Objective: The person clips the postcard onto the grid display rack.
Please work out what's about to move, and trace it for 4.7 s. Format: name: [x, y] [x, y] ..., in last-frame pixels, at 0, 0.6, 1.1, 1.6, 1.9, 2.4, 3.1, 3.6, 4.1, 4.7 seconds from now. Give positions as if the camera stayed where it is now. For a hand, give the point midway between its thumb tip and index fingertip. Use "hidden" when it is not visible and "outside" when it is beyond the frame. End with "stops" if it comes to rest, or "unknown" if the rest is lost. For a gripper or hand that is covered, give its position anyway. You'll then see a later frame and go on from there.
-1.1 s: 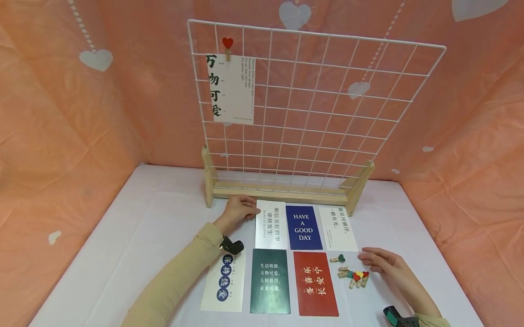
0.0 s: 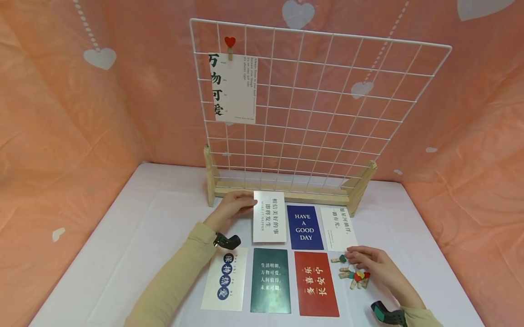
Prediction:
white MAKE IT HAPPEN postcard: [269, 216] [266, 212] [265, 211] [265, 211] [265, 212] [266, 215] [264, 214] [263, 213] [263, 212] [260, 208]
green heart wooden clip: [340, 259] [340, 259] [340, 260] [339, 259] [338, 259] [339, 259] [341, 258] [347, 255] [342, 247] [331, 238]
left hand: [252, 199] [249, 195] [248, 194] [247, 195] [248, 196] [249, 198] [246, 197] [246, 195] [246, 194] [243, 191]
right hand: [346, 251] [341, 256] [338, 259] [339, 254] [337, 257] [339, 258] [342, 257] [348, 254] [340, 245] [330, 236]

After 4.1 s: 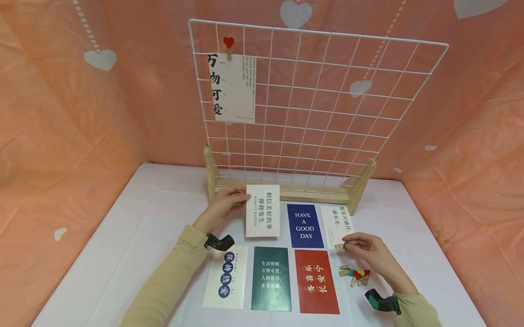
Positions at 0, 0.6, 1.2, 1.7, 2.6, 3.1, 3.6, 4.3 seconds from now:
white MAKE IT HAPPEN postcard: [263, 211] [260, 207] [261, 204] [261, 202] [265, 192] [268, 183] [274, 174] [279, 161]
green heart wooden clip: [341, 245] [331, 237] [322, 230] [309, 223] [304, 208] [300, 196] [298, 188] [299, 170]
left hand: [246, 193] [243, 190] [243, 187] [244, 184] [247, 176] [249, 166] [254, 157] [258, 143]
right hand: [340, 243] [330, 234] [320, 225] [308, 219] [301, 203] [297, 192] [297, 185] [301, 168]

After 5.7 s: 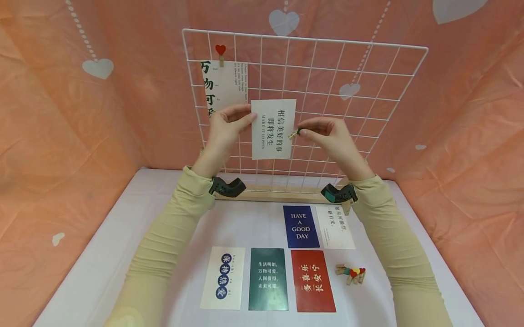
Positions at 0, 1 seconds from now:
white MAKE IT HAPPEN postcard: [273, 130] [271, 108]
green heart wooden clip: [295, 134] [289, 105]
left hand: [252, 110] [249, 88]
right hand: [297, 129] [289, 100]

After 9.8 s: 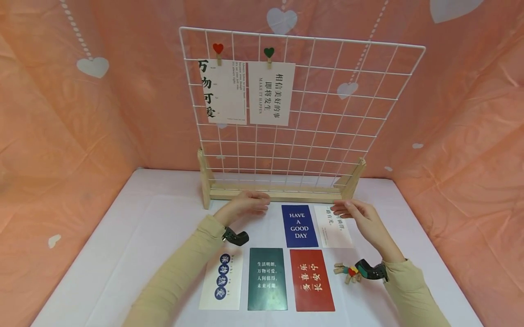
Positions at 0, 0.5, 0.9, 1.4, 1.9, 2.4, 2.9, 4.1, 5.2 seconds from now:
left hand: [265, 201] [269, 205] [273, 206] [275, 206] stops
right hand: [335, 203] [342, 223] [345, 232] [344, 242] [341, 248] [339, 248] [339, 248] [339, 249] [339, 253]

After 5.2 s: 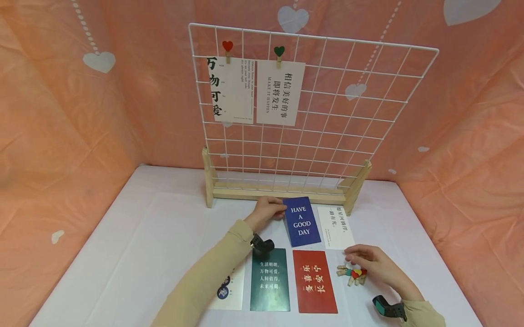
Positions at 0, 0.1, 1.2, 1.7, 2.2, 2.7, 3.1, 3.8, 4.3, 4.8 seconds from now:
blue HAVE A GOOD DAY postcard: [301, 222] [301, 219] [296, 204] [298, 203] [297, 202] [293, 202] [292, 202] [285, 200] [281, 196] [283, 190]
pale pink heart wooden clip: [343, 267] [343, 267] [343, 267] [343, 267] [344, 265] [347, 254] [345, 243] [342, 233] [334, 224] [334, 219]
left hand: [282, 206] [282, 205] [275, 193] [276, 190] [275, 189] [272, 189] [270, 189] [265, 186] [260, 181] [262, 176]
right hand: [343, 255] [343, 257] [344, 265] [344, 266] [345, 265] [346, 255] [347, 246] [340, 233] [333, 224] [331, 214]

